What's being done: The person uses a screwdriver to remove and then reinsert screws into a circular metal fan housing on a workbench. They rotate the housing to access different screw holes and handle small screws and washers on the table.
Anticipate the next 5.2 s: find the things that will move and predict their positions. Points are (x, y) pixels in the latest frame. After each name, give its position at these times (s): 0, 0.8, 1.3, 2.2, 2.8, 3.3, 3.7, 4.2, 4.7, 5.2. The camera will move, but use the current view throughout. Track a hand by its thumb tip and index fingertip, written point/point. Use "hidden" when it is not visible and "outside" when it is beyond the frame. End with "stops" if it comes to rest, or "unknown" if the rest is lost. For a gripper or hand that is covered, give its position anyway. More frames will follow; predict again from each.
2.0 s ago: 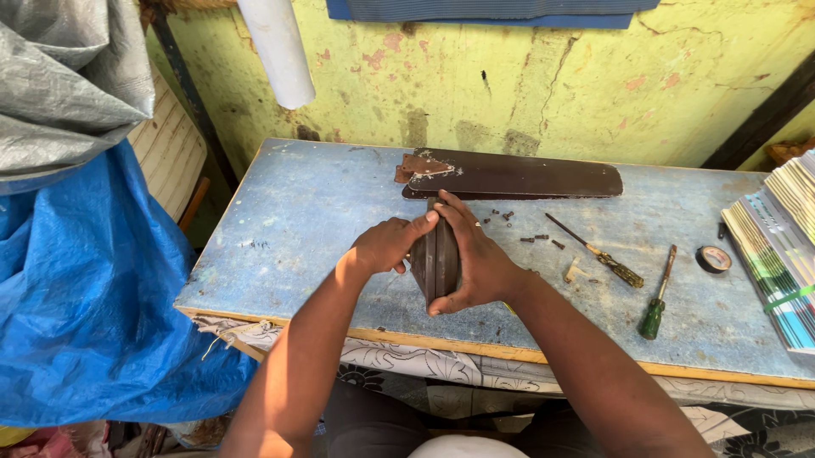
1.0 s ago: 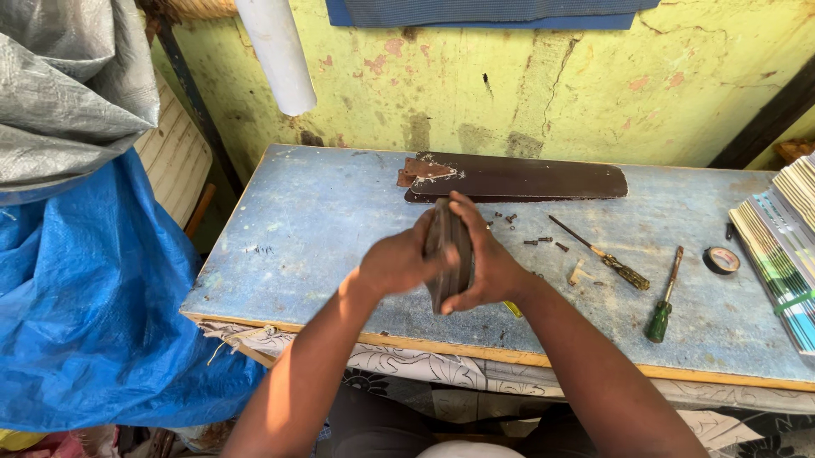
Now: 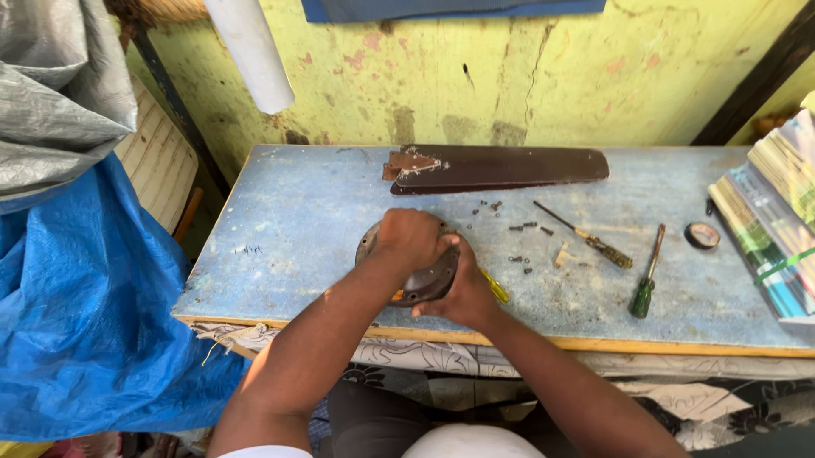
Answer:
round brown metal fan housing: (407, 265) (424, 264) (429, 269) (423, 257) (421, 264) (427, 267) (433, 247) (430, 258) (435, 273) (425, 248)
left hand: (465, 239)/(434, 237) (393, 217)/(394, 216) (409, 204)/(394, 229) (386, 224)/(378, 234) (392, 204)/(388, 222) (399, 205)/(395, 221) (389, 208)/(380, 213) (400, 206)/(393, 227) (408, 199)/(401, 227) (381, 192)/(371, 198)
right hand: (413, 317)/(453, 235) (417, 204)/(434, 224) (420, 218)/(423, 219) (442, 221)/(464, 223) (410, 207)/(431, 221) (426, 205)/(445, 226) (453, 206)/(469, 216) (415, 208)/(439, 225) (433, 211)/(451, 224) (455, 216)/(479, 226)

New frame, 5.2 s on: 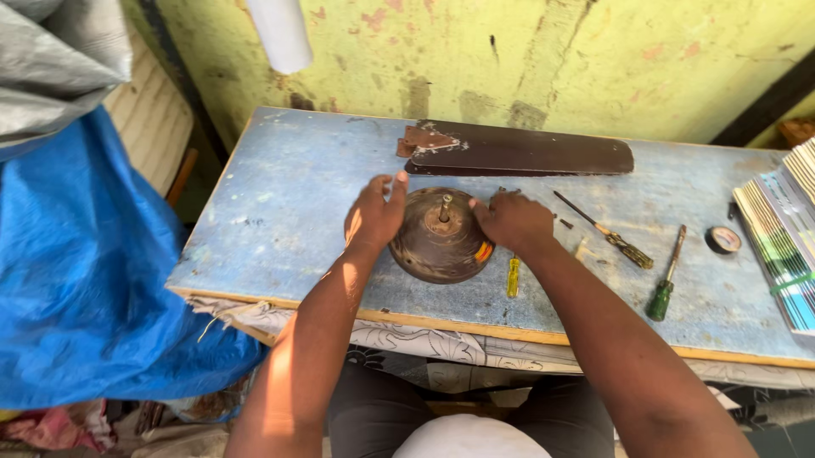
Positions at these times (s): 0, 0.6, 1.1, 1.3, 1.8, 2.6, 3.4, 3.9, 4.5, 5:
small dark screw: (542, 217) (542, 217) (542, 217) (542, 217) (542, 217) (531, 203) (479, 222) (475, 229) hidden hidden
left hand: (405, 175)/(390, 180) (421, 184)/(407, 204) (416, 183)/(410, 199) (414, 191)/(409, 184) (390, 188)/(394, 207) (413, 133)/(426, 170) (424, 140)/(442, 173) (421, 140)/(442, 180) (435, 260)/(393, 188) (458, 291)/(392, 210)
right hand: (478, 206)/(500, 217) (450, 190)/(461, 200) (462, 168)/(473, 193) (524, 161)/(508, 162) (575, 244)/(581, 232) (543, 215)/(546, 212) (491, 231)/(487, 222) (491, 245)/(483, 234) (490, 243)/(496, 242) (489, 239)/(502, 243)

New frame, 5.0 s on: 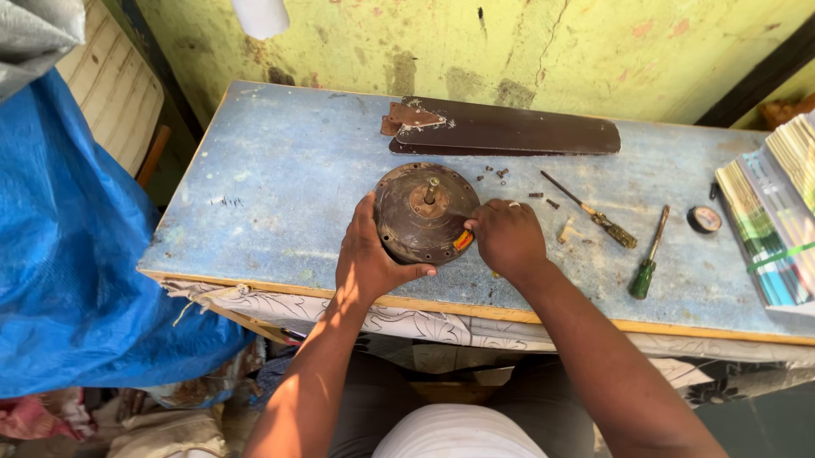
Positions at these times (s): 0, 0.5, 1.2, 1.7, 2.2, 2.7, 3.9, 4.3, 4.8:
round brown metal fan housing: (425, 214) (430, 211) (427, 217) (427, 216) (432, 216) (424, 225) (422, 210) (425, 196) (429, 193)
left hand: (437, 275)/(369, 193) (438, 278)/(364, 190) (433, 282)/(373, 204) (440, 283)/(364, 199) (438, 278)/(358, 206) (426, 295)/(352, 199) (453, 266)/(359, 209) (451, 250)/(359, 189) (433, 235)/(367, 191)
right hand: (468, 222)/(481, 227) (453, 244)/(464, 244) (466, 228)/(476, 227) (447, 246)/(455, 250) (445, 259)/(455, 258) (467, 228)/(483, 232) (456, 231)/(472, 234) (458, 217)/(477, 223) (416, 239)/(436, 243)

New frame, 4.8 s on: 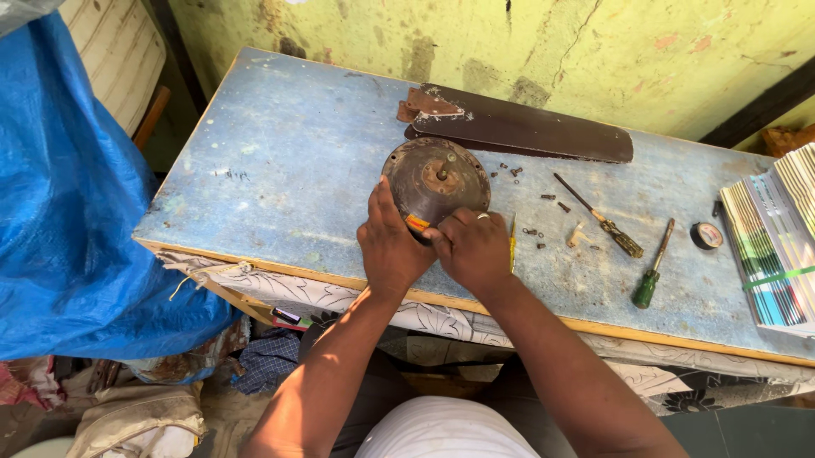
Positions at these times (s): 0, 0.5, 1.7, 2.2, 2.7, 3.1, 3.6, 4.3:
left hand: (441, 229)/(378, 178) (438, 255)/(370, 199) (450, 248)/(369, 173) stops
right hand: (426, 232)/(445, 238) (458, 226)/(465, 224) (473, 211)/(480, 213) (481, 216)/(479, 207) (475, 210)/(474, 202) (471, 217)/(470, 209) (476, 207)/(476, 202) (479, 204)/(479, 199)

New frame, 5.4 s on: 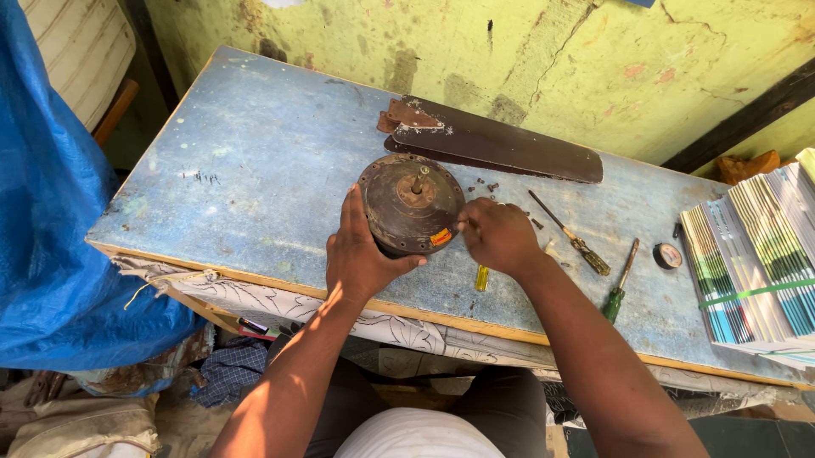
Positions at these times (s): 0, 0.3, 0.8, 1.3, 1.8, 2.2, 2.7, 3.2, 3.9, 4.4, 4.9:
small yellow screwdriver: (481, 275) (481, 275) (481, 275) (481, 275) (530, 200) (491, 200) (479, 197) (476, 199) stops
left hand: (427, 262)/(351, 185) (426, 264)/(351, 186) (426, 265)/(351, 185) (424, 264)/(351, 185) (425, 264)/(352, 185) (421, 265)/(354, 186) (422, 265)/(352, 185) (422, 266)/(353, 187) (423, 266)/(353, 189) (421, 267)/(354, 191) (419, 267)/(364, 195)
right hand: (460, 229)/(465, 225) (463, 229)/(458, 218) (452, 226)/(462, 224) (494, 249)/(479, 238) (526, 204)/(542, 178) (494, 206)/(508, 175) (486, 204)/(492, 174) (483, 206)/(481, 179) (474, 199)/(473, 176) (478, 200)/(478, 181) (477, 204)/(473, 184)

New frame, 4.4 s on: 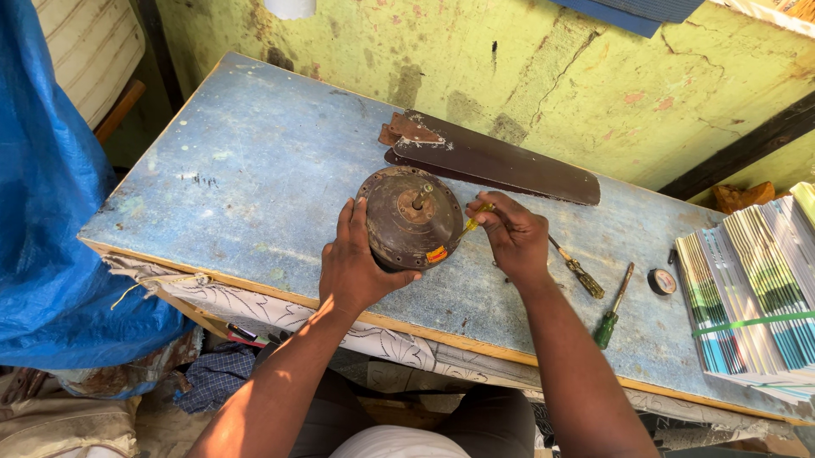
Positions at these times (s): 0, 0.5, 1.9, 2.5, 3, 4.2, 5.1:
small yellow screwdriver: (478, 218) (479, 220) (475, 214) (489, 213) (481, 217) (502, 236) (510, 235)
green-handled screwdriver: (614, 312) (614, 312) (614, 312) (614, 312) (614, 312) (614, 312) (699, 252)
right hand: (479, 215)/(479, 196) (477, 219)/(475, 199) (476, 224)/(469, 192) (492, 218)/(502, 187) (482, 224)/(487, 198) (508, 251)/(517, 238) (708, 261)/(731, 245)

